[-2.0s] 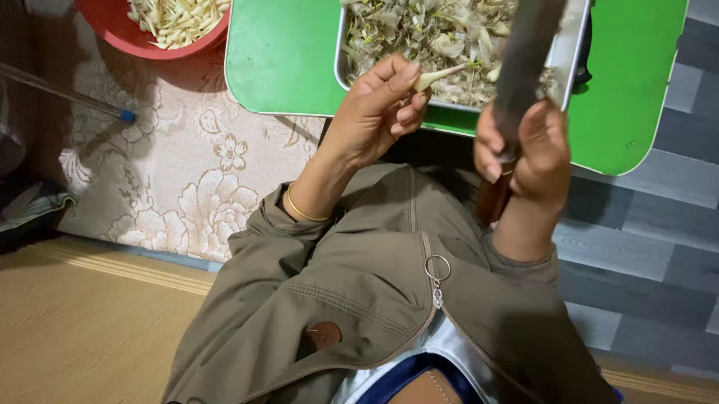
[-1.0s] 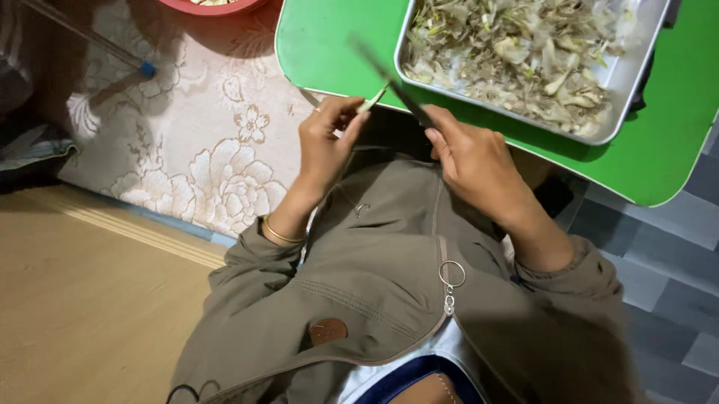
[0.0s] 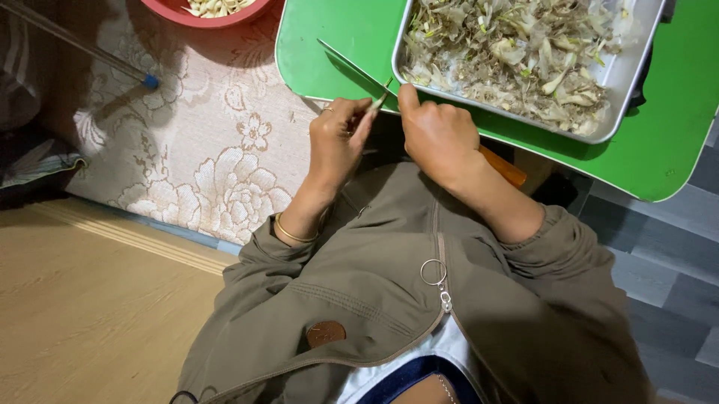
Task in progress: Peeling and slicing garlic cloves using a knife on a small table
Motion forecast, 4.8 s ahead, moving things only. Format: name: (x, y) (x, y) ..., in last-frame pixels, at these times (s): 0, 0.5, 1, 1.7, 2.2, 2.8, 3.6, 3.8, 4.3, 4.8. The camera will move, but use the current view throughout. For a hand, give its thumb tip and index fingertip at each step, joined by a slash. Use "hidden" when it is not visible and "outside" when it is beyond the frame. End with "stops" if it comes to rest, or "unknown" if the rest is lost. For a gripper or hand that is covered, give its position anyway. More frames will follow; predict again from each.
large knife with wooden handle: (399, 99) (443, 105) (542, 88) (664, 121) (664, 133) (636, 88) (616, 20) (603, 43) (523, 72) (550, 87)
garlic clove with green tip: (376, 103) (315, 70) hidden hidden hidden hidden hidden hidden hidden hidden
pale garlic clove with stem: hidden hidden hidden hidden hidden hidden outside (525, 1) (538, 20) (545, 43)
left hand: (375, 113)/(372, 103) (309, 83)/(307, 69) (356, 57)/(348, 40) (437, 34)/(478, 11) (464, 46)/(487, 40) outside (506, 5)/(498, 9) (507, 12)/(495, 17) (511, 36)/(502, 49) (513, 56)/(508, 69)
right hand: (414, 116)/(413, 106) (453, 129)/(465, 123) (539, 116)/(540, 129) (671, 127)/(675, 85) (681, 126)/(673, 89) (596, 87)/(629, 40) (579, 14)/(593, 4) (623, 46)/(563, 68) (525, 97)/(568, 28) (561, 111)/(580, 33)

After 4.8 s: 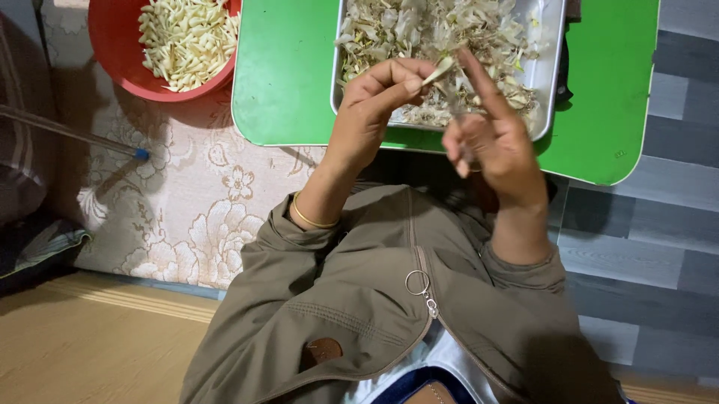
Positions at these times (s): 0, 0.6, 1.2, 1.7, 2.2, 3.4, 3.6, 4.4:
large knife with wooden handle: (456, 103) (426, 110) (507, 99) (467, 114) (453, 111) (476, 97) (494, 98) (450, 109)
pale garlic clove with stem: (440, 68) (439, 72) (439, 81) (441, 90) (442, 81) (433, 84) (431, 78) (428, 77)
left hand: (417, 83)/(417, 94) (416, 99)/(436, 79) (419, 100)/(412, 112) (420, 102)/(407, 112) (419, 100)/(422, 96) (411, 98)/(405, 104) (407, 93)/(405, 100) (415, 96)/(409, 98)
right hand: (466, 122)/(470, 55) (430, 146)/(445, 89) (501, 134)/(488, 105) (471, 140)/(461, 73) (462, 137)/(468, 65) (483, 119)/(475, 63) (503, 98)/(486, 52) (463, 141)/(475, 65)

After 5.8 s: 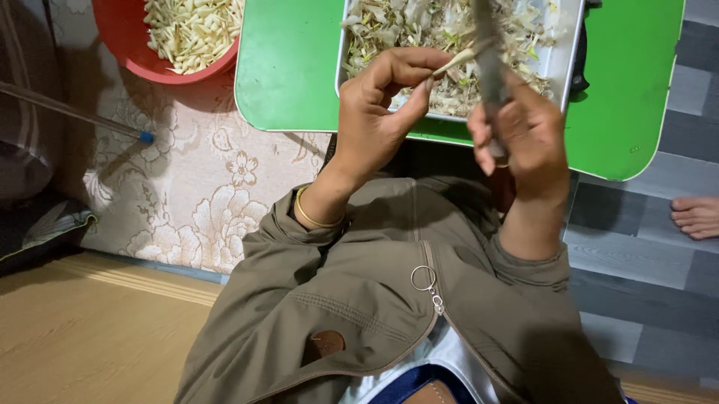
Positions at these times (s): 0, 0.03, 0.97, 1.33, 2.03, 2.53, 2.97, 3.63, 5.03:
large knife with wooden handle: (493, 90) (503, 84) (445, 99) (500, 86) (450, 93) (460, 73) (510, 84) (481, 85) (511, 69)
pale garlic clove with stem: (458, 59) (462, 59) (453, 58) (452, 62) (452, 54) (436, 71) (451, 51) (455, 54) (447, 67)
left hand: (434, 82)/(425, 88) (434, 82)/(424, 88) (424, 86)/(415, 90) (423, 80)/(417, 86) (428, 85)/(405, 93) (426, 81)/(419, 83) (426, 73)/(419, 78) (438, 65)/(428, 28) (439, 83)/(451, 66)
right hand: (504, 106)/(483, 60) (515, 102)/(484, 66) (461, 136)/(485, 47) (506, 105)/(507, 47) (449, 128)/(470, 58) (459, 109)/(477, 49) (529, 78)/(513, 64) (488, 100)/(478, 46) (512, 74)/(517, 34)

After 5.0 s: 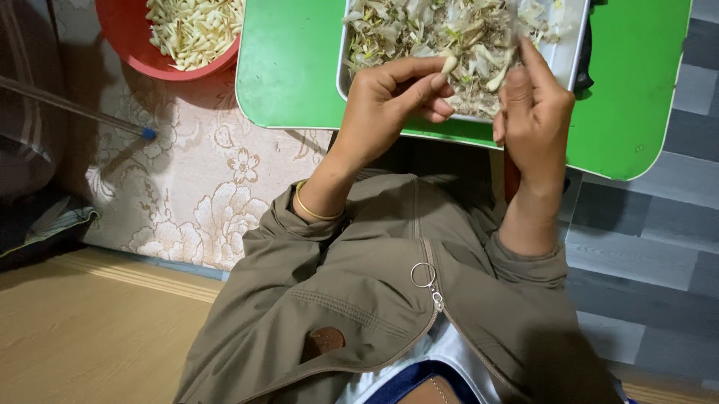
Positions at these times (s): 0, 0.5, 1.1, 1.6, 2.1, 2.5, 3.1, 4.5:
large knife with wooden handle: (513, 67) (461, 99) (534, 55) (460, 86) (468, 106) (488, 98) (488, 96) (500, 86)
pale garlic clove with stem: (448, 65) (450, 67) (451, 68) (453, 72) (454, 75) (454, 84) (454, 80) (453, 75)
right hand: (514, 72)/(520, 31) (468, 129)/(475, 58) (533, 49)/(551, 2) (470, 118)/(483, 50) (483, 136)/(465, 77) (509, 130)/(471, 99) (505, 131)/(463, 94) (502, 90)/(517, 43)

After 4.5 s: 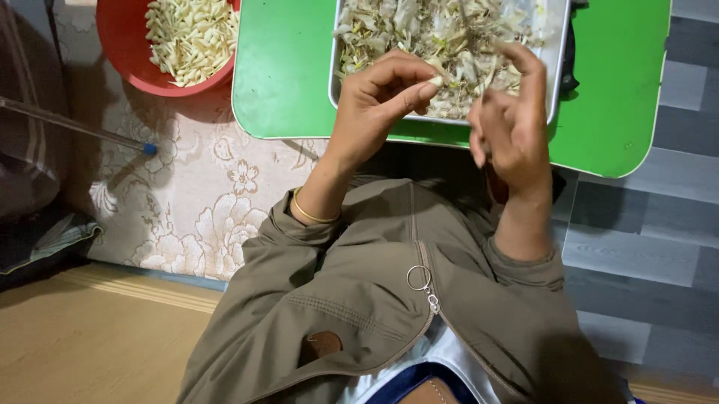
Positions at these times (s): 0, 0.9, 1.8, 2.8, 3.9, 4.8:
large knife with wooden handle: (481, 90) (488, 94) (430, 115) (439, 137) (462, 104) (443, 126)
pale garlic clove with stem: (435, 82) (429, 93) hidden (433, 107) (432, 76) (445, 106)
left hand: (434, 88)/(436, 84) (430, 107)/(430, 92) (409, 102)/(409, 94) (415, 110)/(428, 105) (415, 85)/(431, 78) (416, 114)/(448, 96)
right hand: (482, 94)/(495, 49) (497, 118)/(486, 65) (440, 156)/(442, 91) (459, 175)/(447, 105) (461, 131)/(476, 58) (465, 157)/(457, 81)

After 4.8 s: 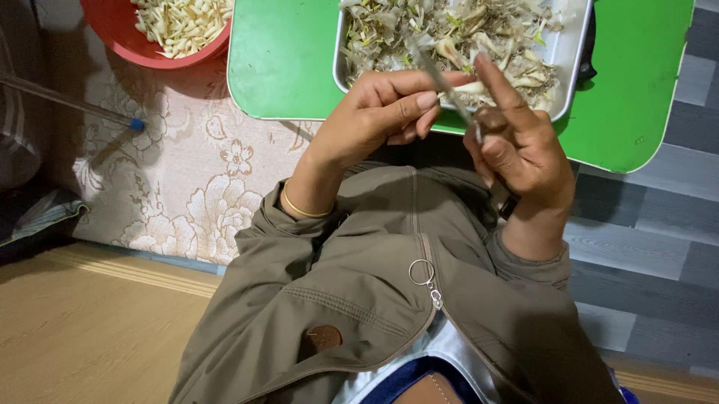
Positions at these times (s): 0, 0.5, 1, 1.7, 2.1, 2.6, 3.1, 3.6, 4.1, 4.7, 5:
large knife with wooden handle: (464, 112) (464, 95) (468, 81) (477, 91) (463, 74) (449, 88) (444, 80) (521, 56) (451, 104) (502, 62) (502, 86)
pale garlic clove with stem: (467, 90) (456, 78) (448, 81) (452, 71) (442, 71) (464, 61) (456, 62) (450, 63) (451, 69) (439, 56) (427, 57)
left hand: (436, 98)/(470, 79) (436, 90)/(461, 25) (436, 91)/(445, 27) (434, 87)/(443, 24) (431, 82)/(435, 30) (429, 75)/(463, 52) (438, 80)/(441, 74) (444, 83)/(450, 50) (436, 93)/(448, 71) (437, 73)/(451, 26) (434, 68)/(442, 40)
right hand: (487, 147)/(483, 63) (490, 148)/(478, 77) (482, 123)/(481, 64) (492, 121)/(490, 45) (477, 114)/(472, 57) (466, 126)/(464, 69) (451, 114)/(458, 57) (519, 61)/(518, 59) (466, 135)/(465, 64) (501, 79)/(509, 69) (506, 97)/(510, 43)

